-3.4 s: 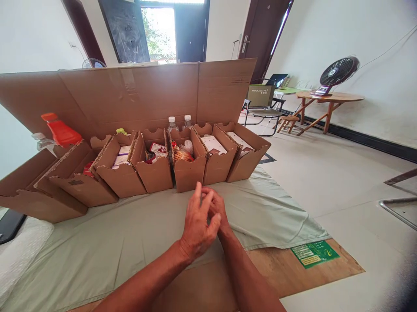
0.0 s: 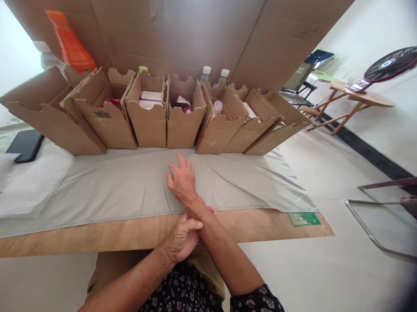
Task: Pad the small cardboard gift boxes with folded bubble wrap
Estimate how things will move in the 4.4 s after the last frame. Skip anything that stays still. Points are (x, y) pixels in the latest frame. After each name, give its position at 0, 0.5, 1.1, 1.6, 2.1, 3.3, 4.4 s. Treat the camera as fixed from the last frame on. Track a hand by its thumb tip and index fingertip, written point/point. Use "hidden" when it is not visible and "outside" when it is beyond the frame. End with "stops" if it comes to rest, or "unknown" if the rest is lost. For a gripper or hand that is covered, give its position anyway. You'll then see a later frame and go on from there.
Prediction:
cardboard box with red and white pouch: (184, 116) (184, 116) (184, 116) (185, 118) (205, 167) (189, 157) (202, 150)
left hand: (203, 224)/(206, 203) (211, 223)/(210, 210) (163, 215)/(170, 202) (159, 216)/(166, 206) (157, 212)/(161, 198) (163, 181)/(155, 164) (165, 214)/(164, 193)
right hand: (170, 173)/(167, 168) (166, 177)/(162, 172) (193, 133)/(195, 113) (192, 122)/(189, 122) (246, 191)/(238, 190) (210, 173)/(217, 153) (208, 176)/(211, 173)

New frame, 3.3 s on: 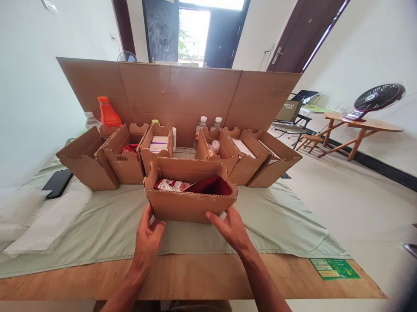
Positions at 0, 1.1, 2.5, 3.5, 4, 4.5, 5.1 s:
cardboard box with red and white pouch: (190, 192) (200, 184) (203, 181) (203, 181) (202, 180) (201, 180) (188, 183)
short bubble wrap sheet: (51, 222) (51, 222) (68, 211) (127, 231) stops
long bubble wrap strip: (20, 205) (20, 205) (20, 205) (20, 205) (36, 208) (57, 212) (96, 252)
left hand: (164, 217)/(158, 200) (166, 255)/(166, 230) (45, 235)/(41, 234) (24, 224)/(27, 218) unknown
right hand: (207, 209)/(214, 189) (209, 211)/(212, 207) (204, 208)/(210, 207) (205, 208)/(210, 207) (205, 208)/(211, 207) (205, 209)/(209, 208) (214, 222)/(212, 211)

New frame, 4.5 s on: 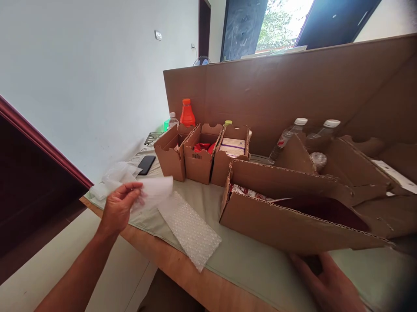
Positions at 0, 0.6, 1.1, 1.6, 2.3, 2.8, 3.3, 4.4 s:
cardboard box with red and white pouch: (296, 211) (282, 213) stops
short bubble wrap sheet: (190, 230) (190, 230) (191, 231) (182, 228) (164, 191) (166, 195) stops
long bubble wrap strip: (150, 192) (169, 239) (144, 242) (115, 238) (142, 254) (206, 295) outside outside
left hand: (141, 189)/(141, 185) (163, 232)/(164, 222) (125, 242)/(129, 244) (82, 241)/(88, 250) (118, 281)/(131, 284) (172, 306)/outside outside outside
right hand: (292, 252)/(299, 254) (321, 286)/(313, 265) (214, 245)/(208, 226) (197, 225)/(194, 217) (166, 192)/(163, 181) (209, 251)/(201, 235) (253, 295)/(232, 271) (392, 255)/(380, 244)

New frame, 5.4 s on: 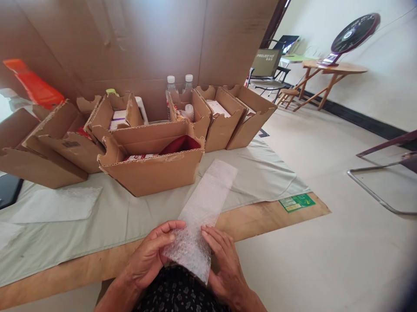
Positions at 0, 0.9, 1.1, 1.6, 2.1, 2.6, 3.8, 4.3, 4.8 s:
long bubble wrap strip: (204, 215) (211, 204) (210, 204) (210, 204) (210, 200) (208, 201) (208, 200) (212, 206) (211, 206)
left hand: (178, 233)/(183, 225) (191, 222)/(191, 225) (189, 216)/(188, 226) (187, 217)/(190, 217) (188, 221)/(190, 209) (186, 231)/(197, 223) (189, 217)/(191, 210) (191, 229)/(199, 226) (195, 221)/(199, 213)
right hand: (207, 256)/(201, 235) (215, 238)/(212, 240) (218, 234)/(216, 242) (226, 232)/(225, 224) (214, 237)/(207, 231) (219, 234)/(212, 230) (216, 231)/(208, 225) (220, 235)/(214, 228) (222, 235)/(214, 227)

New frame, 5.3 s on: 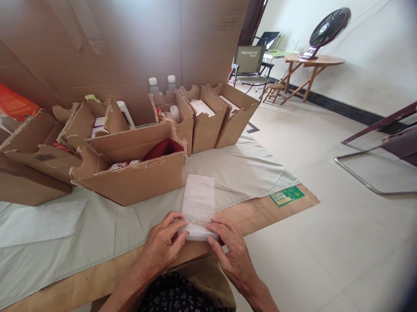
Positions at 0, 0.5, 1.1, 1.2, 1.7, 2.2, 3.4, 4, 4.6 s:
long bubble wrap strip: (199, 211) (200, 208) (195, 223) (195, 223) (195, 224) (194, 222) (192, 222) (197, 227) (185, 230)
left hand: (183, 231)/(189, 227) (187, 221)/(192, 219) (184, 238)/(190, 230) (183, 235)/(189, 229) (182, 241)/(187, 225) (183, 227)/(187, 219) (182, 229)/(185, 213) (184, 222)/(189, 213) (189, 247)/(195, 226)
right hand: (213, 236)/(206, 227) (217, 232)/(213, 220) (210, 237)/(204, 233) (212, 238)/(206, 230) (209, 236)/(202, 226) (212, 237)/(205, 222) (208, 231)/(197, 224) (208, 236)/(204, 220) (194, 245)/(192, 231)

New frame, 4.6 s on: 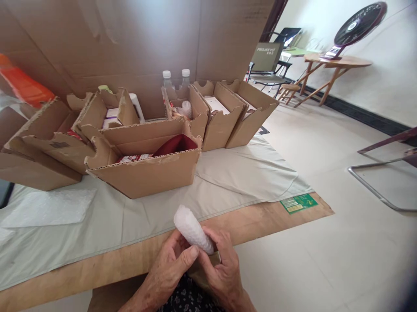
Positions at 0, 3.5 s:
long bubble wrap strip: (193, 230) (152, 161)
left hand: (199, 248)/(203, 226) (122, 206)/(125, 197)
right hand: (202, 245)/(201, 231) (208, 142)/(210, 142)

